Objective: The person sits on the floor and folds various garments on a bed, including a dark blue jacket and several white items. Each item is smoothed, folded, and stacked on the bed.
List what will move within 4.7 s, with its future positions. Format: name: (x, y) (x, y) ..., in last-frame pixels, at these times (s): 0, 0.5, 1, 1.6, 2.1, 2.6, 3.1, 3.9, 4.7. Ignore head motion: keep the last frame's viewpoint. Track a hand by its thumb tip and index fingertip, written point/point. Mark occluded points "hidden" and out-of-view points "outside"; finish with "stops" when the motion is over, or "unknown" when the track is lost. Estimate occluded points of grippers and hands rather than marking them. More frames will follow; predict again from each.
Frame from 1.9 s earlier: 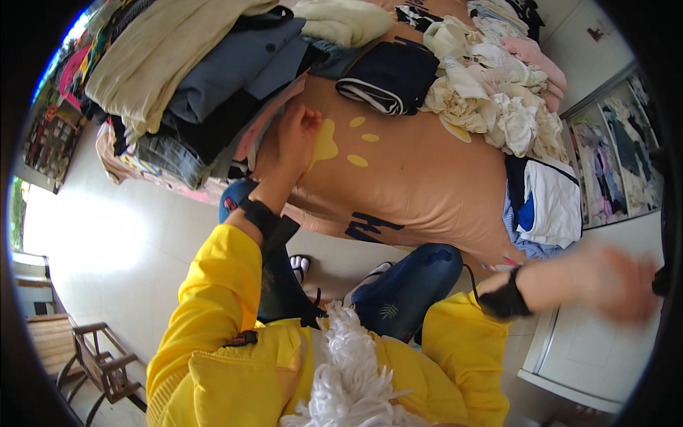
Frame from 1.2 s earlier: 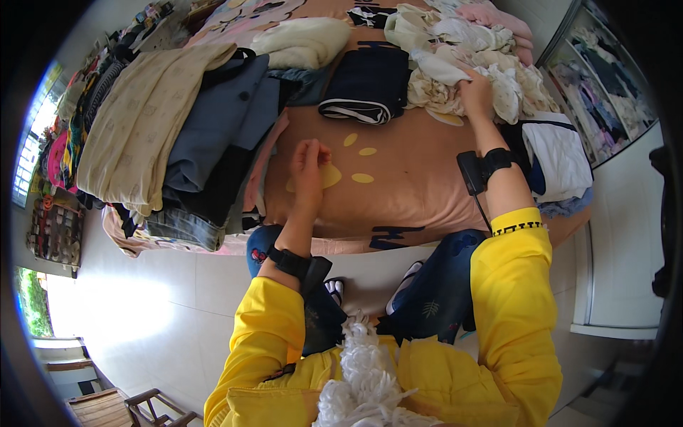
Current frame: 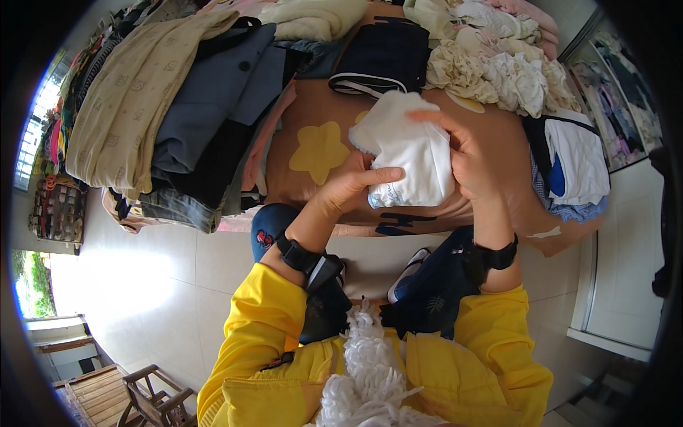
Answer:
white cloth with blue trim: (406, 149) (410, 155) (460, 61) (406, 166) (374, 171) (376, 173) (407, 162) (408, 162) (424, 136)
left hand: (400, 167)/(404, 141) (394, 156)/(398, 129) (334, 117)/(376, 119) (340, 147)/(342, 126) (344, 164)/(327, 144) (336, 150)/(327, 138) (362, 146)/(362, 103) (383, 150)/(366, 132) (391, 157)/(391, 134)
right hand: (431, 132)/(418, 112) (440, 141)/(431, 137) (461, 133)/(458, 123) (480, 144)/(490, 133) (406, 185)/(399, 174) (387, 222)/(386, 198) (419, 178)/(421, 163) (423, 151)/(431, 144) (455, 125)/(450, 113)

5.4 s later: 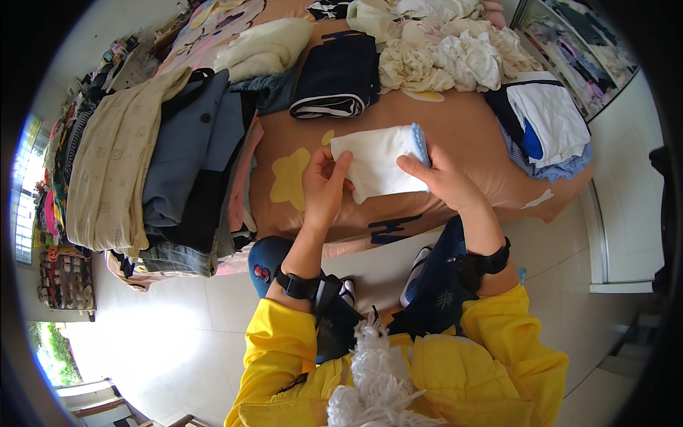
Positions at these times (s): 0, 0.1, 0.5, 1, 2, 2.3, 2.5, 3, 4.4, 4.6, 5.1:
white cloth with blue trim: (379, 161) (380, 164) (385, 170) (384, 180) (406, 154) (400, 160) (400, 159) (400, 162) (463, 126) stops
off-white patterned underwear: (468, 60) (468, 60) (468, 60) (468, 60) (468, 60) (468, 60) (468, 60) (468, 60) (468, 60) (471, 59) (486, 50)
left hand: (348, 155)/(343, 157) (347, 155)/(343, 159) (357, 159)/(355, 150) (345, 156)/(356, 155) (367, 181)/(366, 159) (376, 185)/(367, 160) (375, 182)/(374, 172) (376, 179)/(369, 161) (372, 172)/(370, 172) (371, 171)/(368, 173) (391, 190)/(361, 133)
right hand: (399, 158)/(397, 145) (398, 160)/(399, 149) (412, 149)/(406, 145) (412, 148)/(405, 141) (377, 176)/(379, 157) (393, 151)/(394, 146) (399, 153)/(396, 143) (411, 177)/(411, 157) (475, 70)/(488, 60) (495, 45)/(497, 46) outside

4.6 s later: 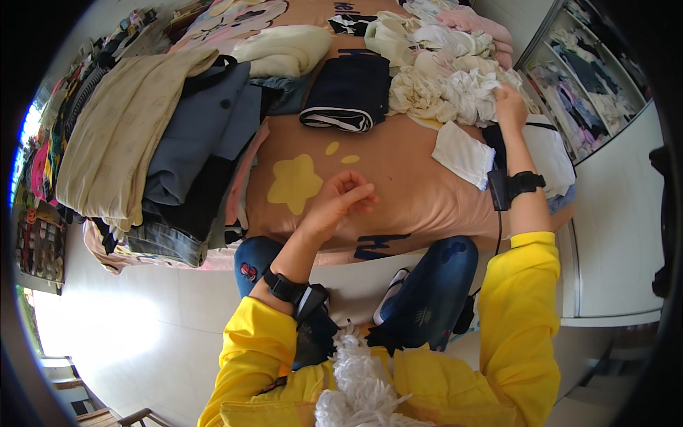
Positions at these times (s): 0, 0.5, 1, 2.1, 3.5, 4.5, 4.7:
off-white patterned underwear: (475, 95) (488, 92) (373, 167) (382, 181) (381, 182) (366, 188) (367, 183)
left hand: (370, 186)/(366, 188) (389, 206)/(367, 149) (338, 163)/(347, 168) (290, 159)/(287, 152) (299, 172)/(301, 164) (318, 257)/(323, 249) (328, 266)/(328, 253)
right hand: (500, 86)/(502, 87) (541, 39)/(527, 31) (428, 103)/(427, 100) (502, 181)/(500, 178) (425, 226)/(418, 207) (391, 97)/(388, 78) (444, 171)/(453, 164)

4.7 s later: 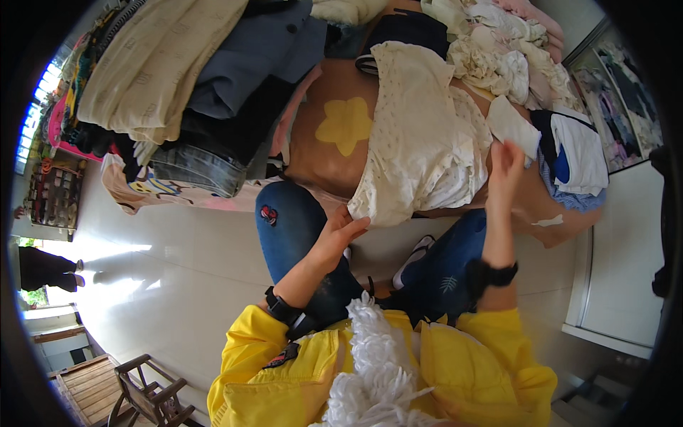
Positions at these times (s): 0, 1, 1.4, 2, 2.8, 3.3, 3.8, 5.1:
off-white patterned underwear: (419, 137) (403, 135) (416, 81) (456, 93) (503, 115) (518, 122) stops
folded navy garment with white trim: (408, 32) (408, 32) (408, 32) (408, 32) (408, 32) (408, 32) (401, 47) (400, 126)
left hand: (366, 216)/(366, 203) (352, 212)/(379, 207) (350, 212)/(378, 215) (419, 148)/(423, 149) (410, 129)/(420, 128) (406, 124)/(416, 124) (408, 125)/(418, 124) (341, 101)/(399, 97)
right hand: (493, 141)/(502, 137) (416, 186)/(396, 167) (438, 73)/(447, 76) (474, 87)/(471, 82) (496, 101)/(506, 83) (446, 91)/(446, 94) (423, 47)/(416, 53) (443, 152)/(430, 134)

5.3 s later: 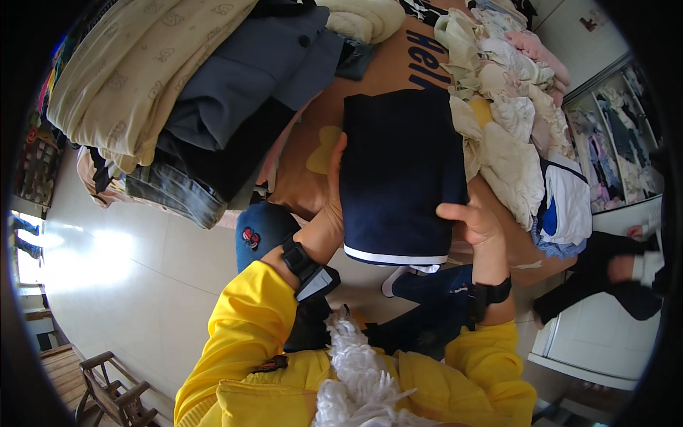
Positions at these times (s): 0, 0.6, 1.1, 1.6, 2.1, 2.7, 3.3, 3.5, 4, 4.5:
cream floral underwear: (466, 130) (466, 130) (466, 130) (439, 178) (439, 154) (411, 148) (425, 152) (433, 155) (433, 154) (441, 233)
folded navy garment with white trim: (401, 176) (458, 117) (420, 73) stops
left hand: (341, 132)/(397, 135) (348, 131)/(393, 126) (373, 138)/(395, 130) (407, 163)/(407, 139) (359, 141)/(348, 109) (354, 142)/(348, 122) (336, 140)/(333, 122) (338, 133)/(337, 121) (349, 141)/(348, 130) (285, 202)/(279, 195)
right hand: (440, 205)/(430, 169) (497, 117)/(492, 106) (475, 145)/(478, 134) (414, 232)/(413, 209) (517, 173)/(522, 159) (463, 173)/(469, 163) (497, 181)/(497, 171) (499, 172)/(505, 163) (487, 157)/(499, 148) (489, 241)/(486, 237)

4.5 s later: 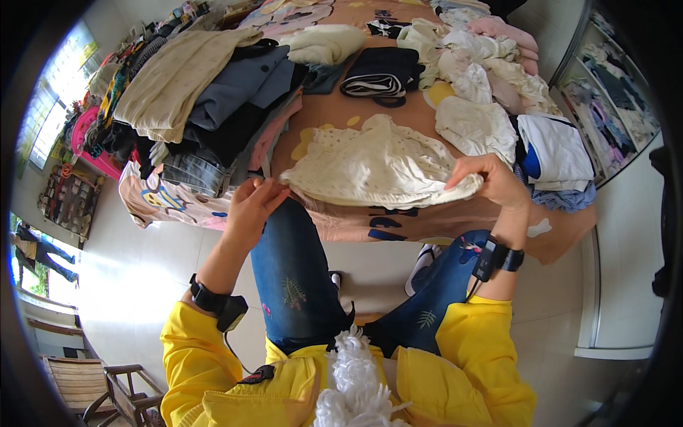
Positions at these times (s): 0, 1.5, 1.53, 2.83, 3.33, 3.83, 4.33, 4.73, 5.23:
cream floral underwear: (376, 165) (386, 168) (386, 170) (365, 155) (360, 148) (463, 151) (467, 124) (476, 110) (476, 110)
left hand: (273, 181)/(270, 178) (301, 227)/(311, 217) (303, 233)/(312, 224) (382, 142)/(404, 147) (373, 141)/(391, 134) (359, 134)/(366, 135) (355, 124)/(355, 123) (364, 130)/(363, 126) (366, 131)/(366, 128)
right hand: (461, 190)/(452, 185) (501, 189)/(494, 183) (496, 197)/(488, 192) (413, 145)/(417, 121) (416, 192)/(401, 135) (498, 145)/(496, 142) (467, 143)/(481, 139) (427, 77)/(413, 102) (403, 58)/(402, 59)

